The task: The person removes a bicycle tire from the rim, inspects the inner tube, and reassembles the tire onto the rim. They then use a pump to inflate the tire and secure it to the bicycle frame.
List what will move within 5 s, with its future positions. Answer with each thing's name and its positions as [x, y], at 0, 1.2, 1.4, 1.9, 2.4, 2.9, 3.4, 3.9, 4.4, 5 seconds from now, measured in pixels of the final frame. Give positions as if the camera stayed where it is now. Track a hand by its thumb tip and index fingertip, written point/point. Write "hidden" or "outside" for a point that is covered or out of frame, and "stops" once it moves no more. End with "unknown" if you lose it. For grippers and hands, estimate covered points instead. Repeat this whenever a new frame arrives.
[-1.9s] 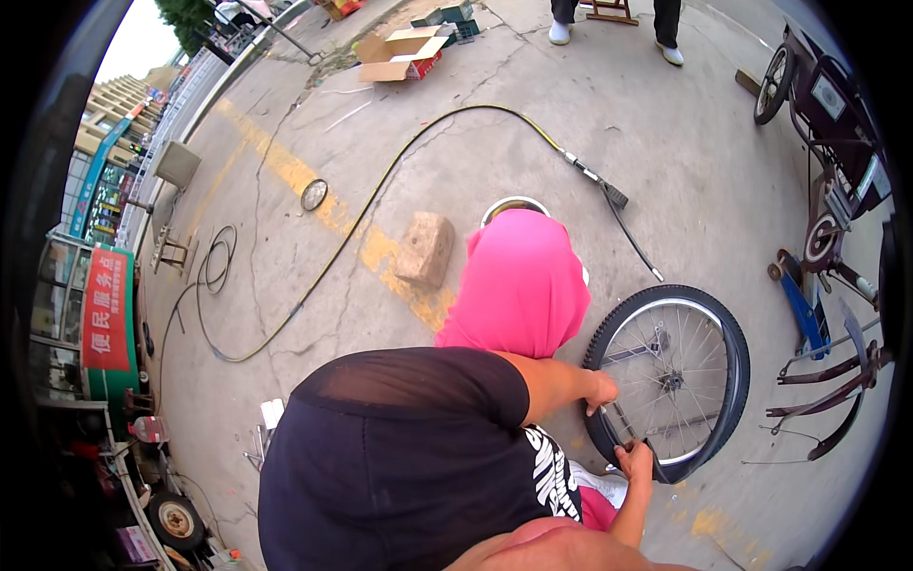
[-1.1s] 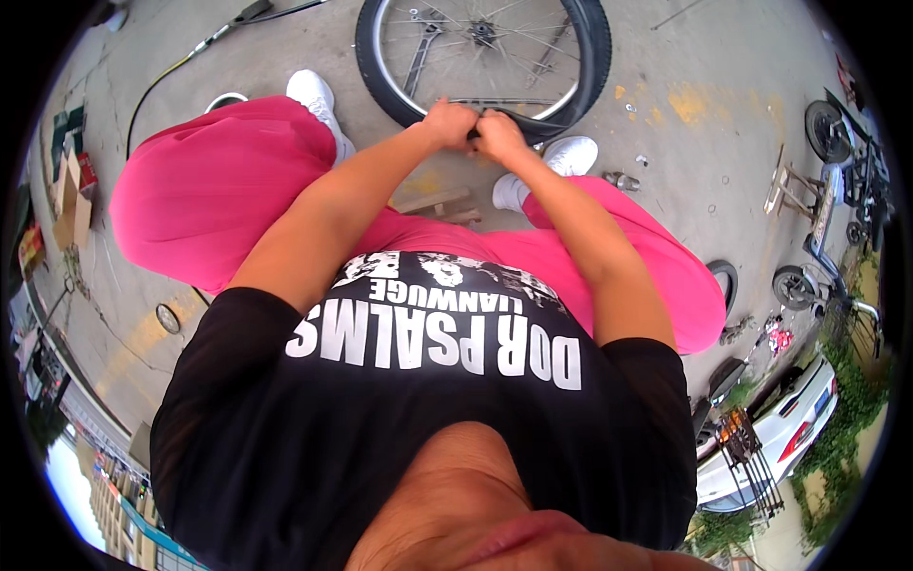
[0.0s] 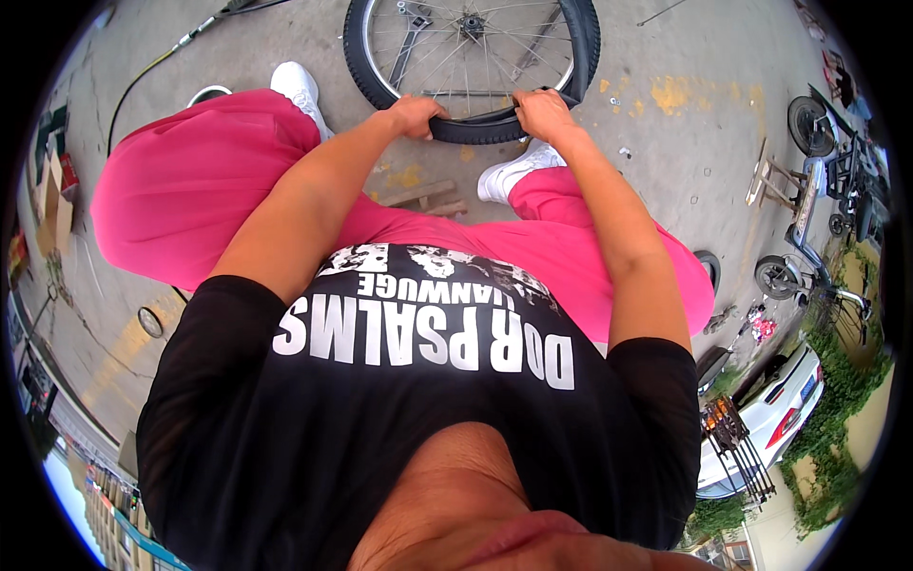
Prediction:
spoked bicycle wheel with black tire: [472, 29] [463, 24] [465, 23] [466, 23] [471, 38] [469, 36] [472, 39] [461, 15] [461, 10] [459, 17]
left hand: [425, 140]/[447, 118] [439, 138]/[448, 105] [440, 136]/[444, 105] [441, 134]/[441, 108] [428, 145]/[437, 121] [430, 145]/[447, 124] [439, 151]/[448, 137] [408, 125]/[414, 102] [426, 124]/[439, 96] [428, 129]/[433, 106]
right hand: [523, 109]/[522, 107] [501, 123]/[495, 114] [500, 105]/[497, 98] [514, 105]/[519, 97] [508, 150]/[504, 135] [509, 146]/[505, 131] [512, 150]/[509, 132] [454, 128]/[458, 109] [466, 104]/[470, 70] [491, 108]/[493, 101]

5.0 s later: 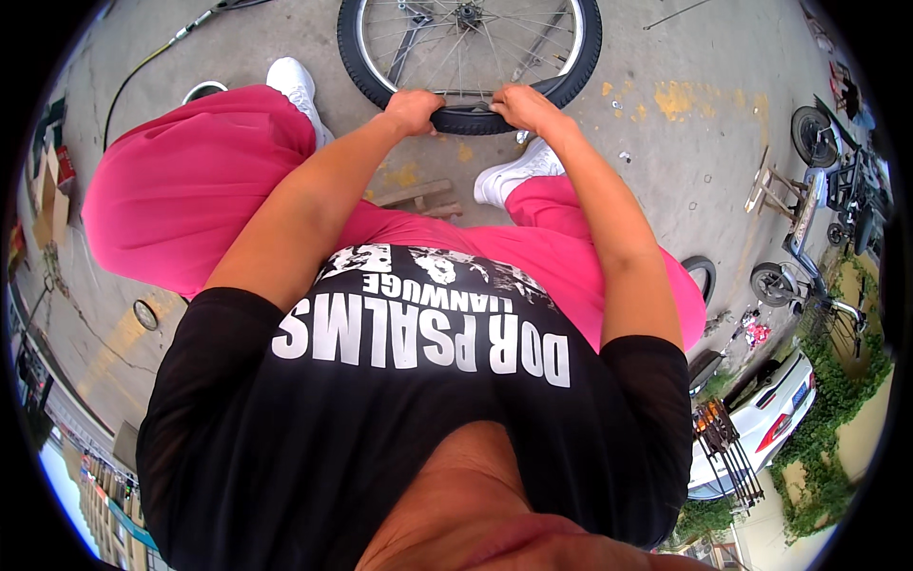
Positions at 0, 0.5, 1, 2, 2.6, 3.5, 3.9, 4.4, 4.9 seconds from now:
left hand: [433, 130]/[439, 108] [420, 134]/[423, 113] [448, 136]/[453, 121] [471, 138]/[470, 123] [458, 142]/[452, 124] [378, 86]/[340, 81] [386, 62]/[381, 67] [378, 59]/[377, 60] [347, 51]/[372, 56]
right hand: [497, 111]/[498, 105] [494, 138]/[492, 126] [500, 127]/[494, 115] [520, 139]/[518, 119] [508, 141]/[507, 119] [531, 78]/[523, 84] [504, 81]/[499, 88] [513, 81]/[505, 83] [514, 86]/[494, 84]

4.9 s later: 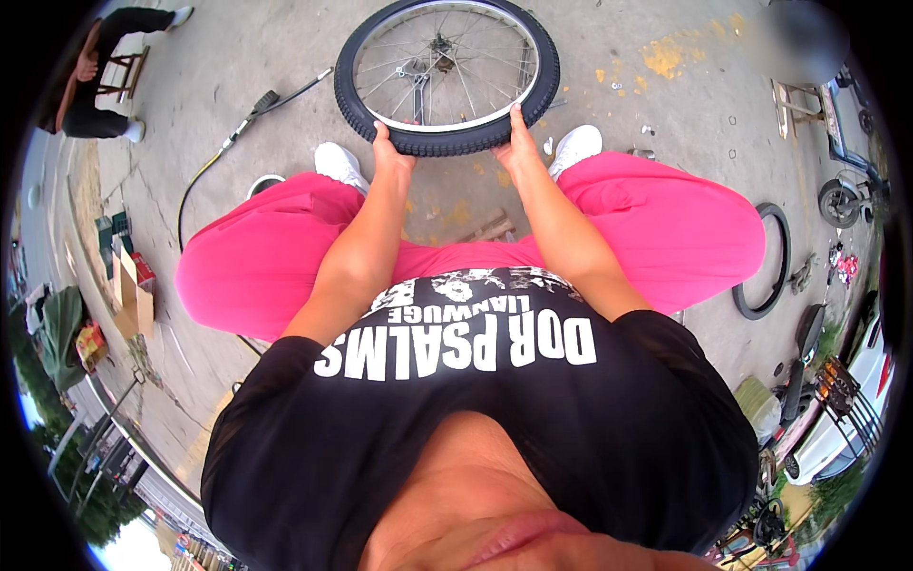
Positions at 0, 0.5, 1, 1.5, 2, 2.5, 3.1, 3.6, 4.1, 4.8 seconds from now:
spoked bicycle wheel with black tire: [445, 60] [440, 59] [441, 60] [433, 63] [428, 67] [424, 72] [420, 79] [425, 81] [480, 80] [472, 47]
left hand: [372, 122]/[394, 121] [362, 122]/[384, 121] [357, 125]/[379, 123] [345, 131]/[366, 129] [344, 134]/[363, 134] [338, 138]/[356, 138] [339, 150]/[356, 150] [345, 148]/[360, 148] [390, 141]/[411, 143] [389, 103]/[409, 113]
right hand: [517, 102]/[504, 109] [529, 95]/[523, 104] [542, 63]/[533, 75] [528, 45]/[526, 58] [524, 29]/[520, 49] [513, 32]/[516, 50] [499, 28]/[500, 47] [497, 24]/[513, 37] [573, 23]/[580, 37] [592, 6]/outside

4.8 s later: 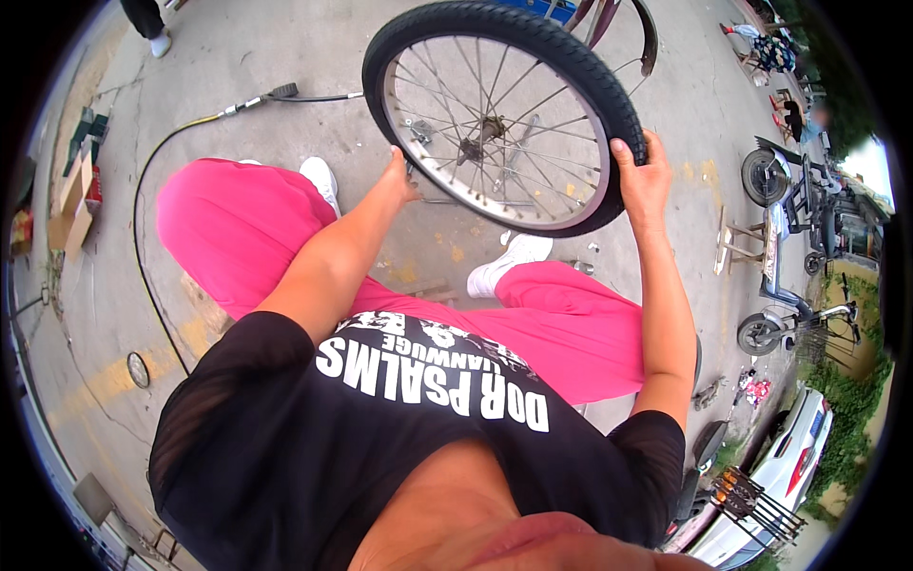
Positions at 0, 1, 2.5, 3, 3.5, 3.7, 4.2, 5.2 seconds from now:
spoked bicycle wheel with black tire: [492, 128] [523, 136] [524, 147] [534, 150] [512, 118] [527, 121] [548, 126] [537, 137]
left hand: [393, 145]/[403, 162] [513, 94]/[511, 51] [506, 102]/[499, 82] [477, 92]/[501, 43] [451, 55]/[456, 27] [521, 87]/[520, 51] [471, 106]/[492, 58] [516, 94]/[500, 82]
right hand: [609, 137]/[627, 128] [571, 122]/[592, 95] [524, 100]/[551, 93] [578, 108]/[589, 93] [614, 158]/[623, 143] [631, 153]/[647, 129] [612, 116]/[630, 90] [576, 105]/[579, 80]

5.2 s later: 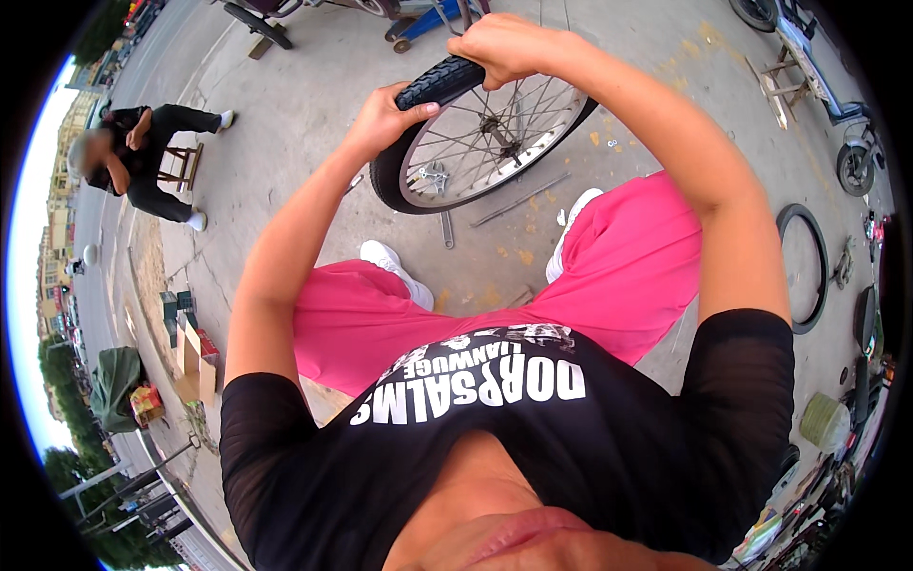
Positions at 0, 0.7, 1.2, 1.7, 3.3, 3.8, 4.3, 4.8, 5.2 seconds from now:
spoked bicycle wheel with black tire: [488, 126] [475, 133] [468, 138] [473, 140] [460, 133] [464, 134] [462, 136] [459, 139] [470, 148]
left hand: [440, 108]/[428, 107] [457, 116]/[437, 101] [461, 110]/[445, 98] [483, 109]/[461, 97] [446, 114]/[425, 97] [454, 106]/[430, 97] [442, 115]/[420, 105] [450, 121]/[433, 100] [453, 147]/[445, 129]
right hand: [495, 75]/[475, 55] [491, 109]/[475, 78] [505, 95]/[503, 63] [508, 109]/[505, 78] [477, 101]/[484, 72] [478, 107]/[479, 81] [475, 108]/[476, 74] [479, 120]/[482, 94] [488, 151]/[484, 126]

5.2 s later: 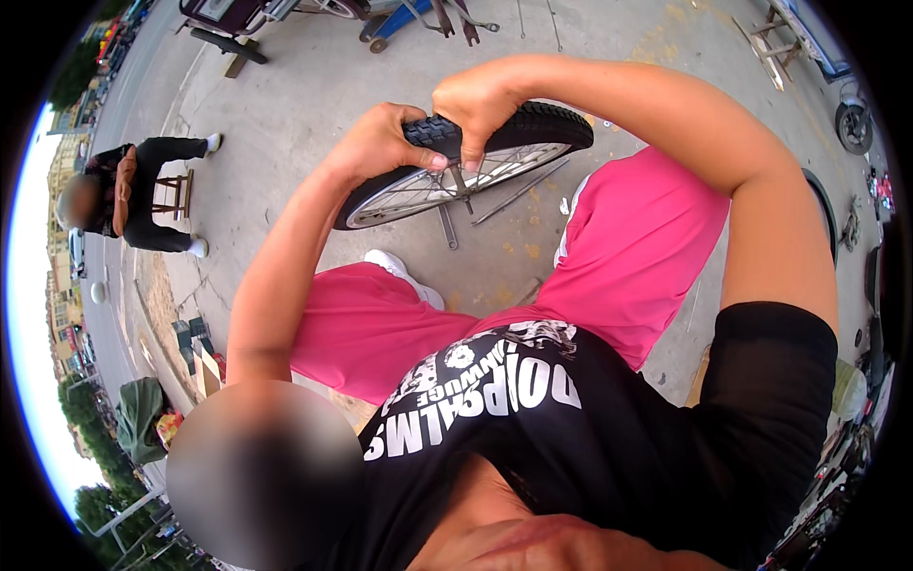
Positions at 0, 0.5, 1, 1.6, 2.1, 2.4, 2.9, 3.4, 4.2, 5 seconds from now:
spoked bicycle wheel with black tire: [456, 163] [432, 159] [451, 176] [431, 163] [444, 181] [444, 178] [433, 167] [439, 179] [425, 152] [432, 155]
left hand: [439, 165]/[429, 145] [435, 123]/[411, 112] [451, 166]/[434, 150] [419, 137]/[397, 119] [447, 168]/[434, 146] [444, 163]/[438, 146] [444, 148]/[419, 119] [450, 162]/[438, 142] [431, 119]/[408, 98] [420, 120]/[413, 105]
right hand: [475, 164]/[468, 137] [448, 117]/[451, 91] [483, 166]/[478, 133] [436, 123]/[439, 92] [473, 162]/[472, 136] [475, 167]/[465, 137] [462, 130]/[459, 99] [477, 158]/[472, 135] [452, 112]/[449, 83] [454, 126]/[443, 98]

